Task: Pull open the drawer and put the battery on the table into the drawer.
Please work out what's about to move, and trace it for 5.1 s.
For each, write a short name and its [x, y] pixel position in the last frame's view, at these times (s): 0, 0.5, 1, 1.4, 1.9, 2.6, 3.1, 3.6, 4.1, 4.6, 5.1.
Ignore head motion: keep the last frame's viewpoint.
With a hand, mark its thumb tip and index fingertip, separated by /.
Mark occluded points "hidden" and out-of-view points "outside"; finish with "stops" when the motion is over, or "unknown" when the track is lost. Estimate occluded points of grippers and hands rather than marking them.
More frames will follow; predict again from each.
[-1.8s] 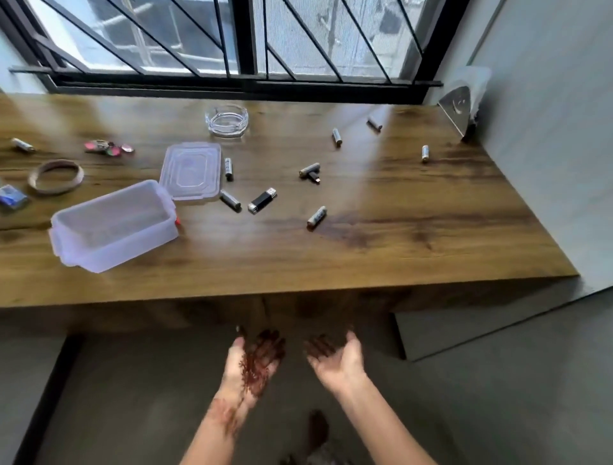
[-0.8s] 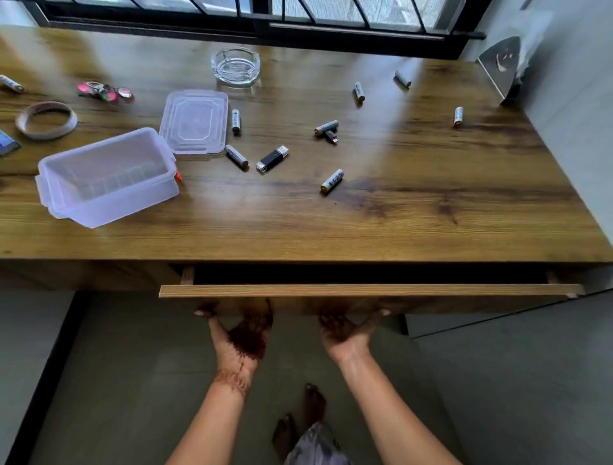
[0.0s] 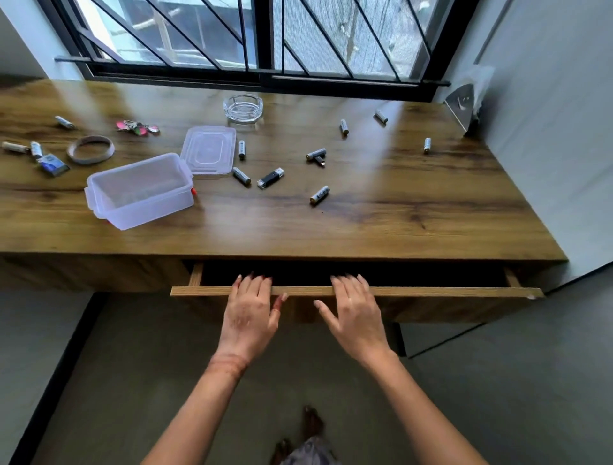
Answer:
wooden drawer: [356, 297] [357, 309] [361, 338] [361, 350] [367, 341] [371, 348] stops
long black USB drive: [270, 178] [270, 178] [270, 178] [270, 178] [270, 178] [270, 178] [268, 180] [331, 169] [349, 192] [347, 191] [252, 319]
small black USB drive: [320, 161] [320, 161] [320, 161] [320, 161] [320, 161] [320, 161] [320, 161] [320, 161] [322, 165] [286, 170] [235, 312]
left hand: [280, 296]/[267, 284] [281, 327]/[266, 314] [273, 378]/[265, 378] [256, 413]/[257, 403] [248, 405]/[254, 423] [231, 249]/[233, 253] [249, 183]/[248, 202] [300, 170]/[304, 168] [314, 164]/[313, 175] [287, 172]/[290, 168] [240, 307]/[241, 304]
right hand: [319, 298]/[335, 280] [323, 325]/[339, 309] [328, 386]/[341, 370] [330, 421]/[339, 405] [320, 426]/[331, 401] [283, 243]/[292, 232] [255, 185]/[270, 165] [319, 173]/[329, 159] [339, 194]/[349, 181] [334, 194]/[348, 182] [239, 333]/[246, 307]

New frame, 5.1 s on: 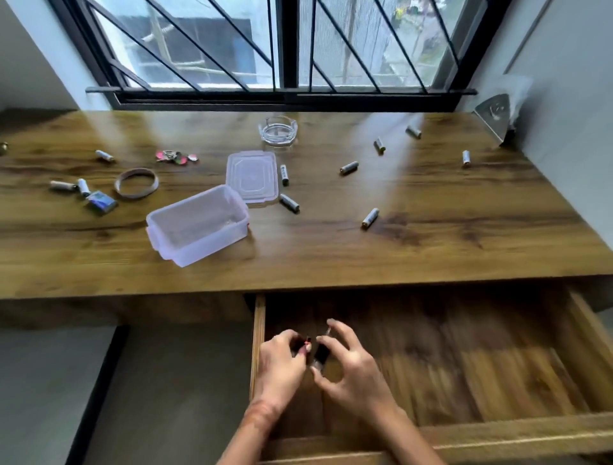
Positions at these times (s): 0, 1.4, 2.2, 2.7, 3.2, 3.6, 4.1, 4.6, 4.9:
wooden drawer: [431, 383] [435, 375] [421, 331] [424, 303] [428, 298] [459, 300] stops
long black USB drive: [322, 353] [326, 383] hidden hidden hidden hidden hidden hidden hidden
small black USB drive: [302, 345] [313, 389] hidden hidden hidden hidden hidden hidden hidden
white AA battery: [349, 168] [349, 168] [349, 168] [349, 168] [349, 168] [349, 168] [436, 251] hidden hidden
left hand: [307, 341]/[305, 337] [324, 412]/[307, 377] [335, 327]/[305, 281] [299, 302]/[306, 261] [291, 299]/[306, 263] [297, 322]/[299, 271] [355, 264]/[344, 228] [370, 230]/[357, 199] [367, 222]/[352, 192]
right hand: [313, 370]/[314, 340] [335, 433]/[353, 379] [316, 349]/[341, 281] [325, 285]/[332, 259] [338, 278]/[332, 258] [329, 292]/[346, 259] [421, 238]/[449, 229] [439, 235]/[441, 215] [428, 227]/[429, 210]

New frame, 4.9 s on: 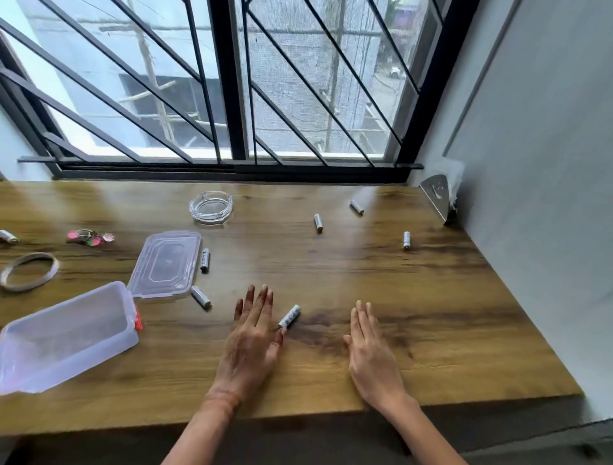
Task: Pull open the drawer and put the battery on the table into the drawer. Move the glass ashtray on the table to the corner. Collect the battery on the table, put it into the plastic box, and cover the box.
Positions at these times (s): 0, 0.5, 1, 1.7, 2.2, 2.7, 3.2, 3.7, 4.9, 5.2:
glass ashtray: [211, 206] [211, 206] [211, 206] [216, 199] [302, 189] [400, 191] [409, 194] stops
left hand: [280, 327]/[266, 289] [244, 262]/[227, 229] [195, 209]/[181, 187] [207, 213]/[209, 192] [292, 203]/[290, 182] [395, 202]/[396, 186] [409, 199]/[413, 191] [412, 205]/[415, 196] [188, 242]/[189, 216] [61, 309]/[51, 286]
right hand: [349, 334]/[356, 307] [287, 257]/[302, 235] [220, 206]/[236, 194] [211, 220]/[229, 196] [302, 210]/[319, 182] [402, 209]/[415, 179] [409, 203]/[421, 186] [417, 209]/[423, 186] [229, 240]/[236, 218] [149, 293]/[157, 275]

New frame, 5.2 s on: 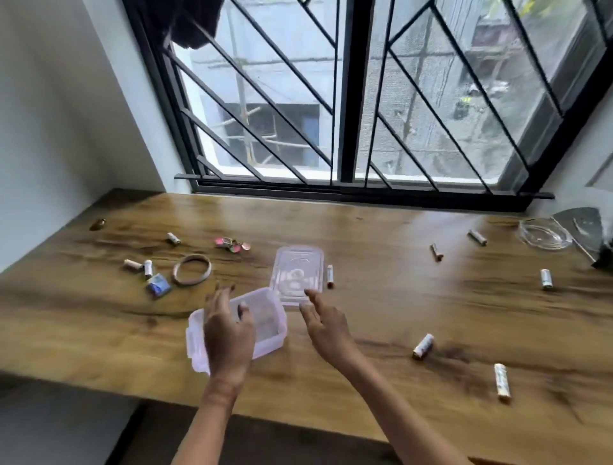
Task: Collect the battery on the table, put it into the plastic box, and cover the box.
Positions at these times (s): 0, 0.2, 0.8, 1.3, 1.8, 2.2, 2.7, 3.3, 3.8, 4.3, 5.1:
clear plastic box: [239, 328] [237, 328] [341, 266] [398, 279] stops
white AA battery: [502, 381] [502, 381] [502, 381] [502, 381] [502, 381] [476, 363] [418, 335] [413, 299] [403, 282] [376, 280] [372, 292]
white AA battery: [423, 346] [423, 346] [423, 346] [423, 346] [423, 346] [423, 346] [414, 348] [403, 297] [396, 280] [372, 278] [372, 284]
white AA battery: [330, 310] [330, 310] [330, 310] [330, 310] [328, 307] [340, 314] [349, 318] [396, 287] [391, 275] [370, 275] [371, 276]
left hand: [240, 307]/[231, 286] [205, 329]/[194, 314] [308, 265]/[298, 240] [367, 277]/[359, 253] [338, 304]/[321, 302] [353, 315]/[340, 324] [356, 324]/[349, 319] [401, 289]/[391, 284] [384, 265]/[379, 258] [353, 256]/[353, 252] [336, 275]/[339, 261]
right hand: [303, 303]/[304, 287] [284, 313]/[280, 309] [385, 270]/[383, 255] [438, 291]/[435, 277] [475, 342]/[496, 342] [469, 354]/[473, 354] [411, 334]/[422, 331] [402, 285]/[403, 285] [390, 273]/[391, 268] [378, 271]/[372, 265] [392, 265]/[384, 256]

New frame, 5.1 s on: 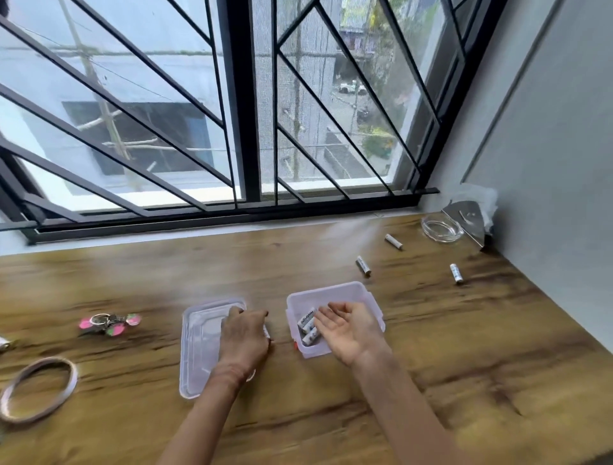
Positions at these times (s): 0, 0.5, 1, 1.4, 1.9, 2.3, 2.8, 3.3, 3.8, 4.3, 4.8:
white AA battery: [266, 334] [322, 302] [321, 342] stops
white AA battery: [363, 266] [363, 266] [363, 266] [365, 261] [367, 255] [387, 240] [343, 259] [300, 314] [308, 317] stops
white AA battery: [394, 242] [394, 242] [394, 242] [394, 242] [394, 242] [393, 239] [352, 259] [346, 279] [340, 298] [334, 316] hidden
left hand: [267, 330]/[266, 309] [322, 315]/[321, 271] [297, 322]/[294, 294] stops
right hand: [331, 309]/[322, 302] [314, 309]/[312, 305] [324, 331]/[316, 332] [357, 262]/[351, 258] [368, 253]/[371, 254] [397, 238]/[394, 241] [346, 265]/[343, 257] [319, 324]/[313, 322] [315, 314]/[305, 313] [336, 310]/[325, 310] [353, 307]/[332, 311]

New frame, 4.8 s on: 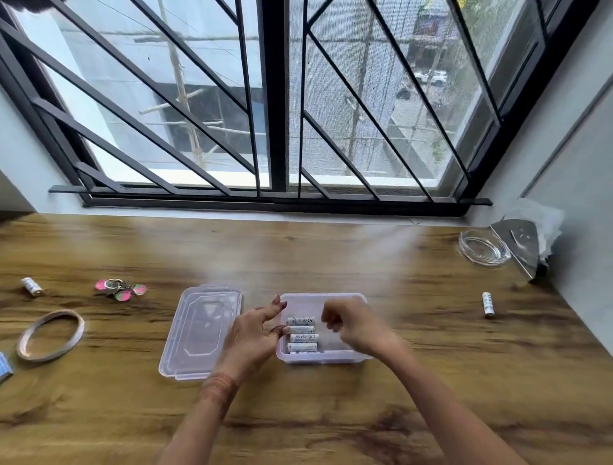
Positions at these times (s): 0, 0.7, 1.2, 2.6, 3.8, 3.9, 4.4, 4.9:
white AA battery: [488, 304] [471, 297] [330, 341] hidden [335, 346] stops
white AA battery: [32, 287] [32, 287] [32, 287] hidden [79, 292] [115, 292] [305, 302] [327, 328]
white AA battery: hidden hidden hidden outside [74, 294] [107, 298] [287, 297] [308, 300]
white AA battery: hidden hidden hidden outside [63, 299] [101, 293] hidden hidden
left hand: [285, 324]/[284, 295] [285, 324]/[286, 297] [284, 323]/[285, 296] outside [75, 293]/[76, 287] [114, 290]/[112, 284] [285, 290]/[289, 289] [311, 301]/[316, 291]
right hand: [348, 320]/[325, 320] [480, 307]/[468, 301] [339, 334]/[321, 333] [17, 298]/[11, 272] [76, 297]/[69, 299] [105, 293]/[111, 295] [290, 305]/[308, 297] [333, 326]/[321, 319]

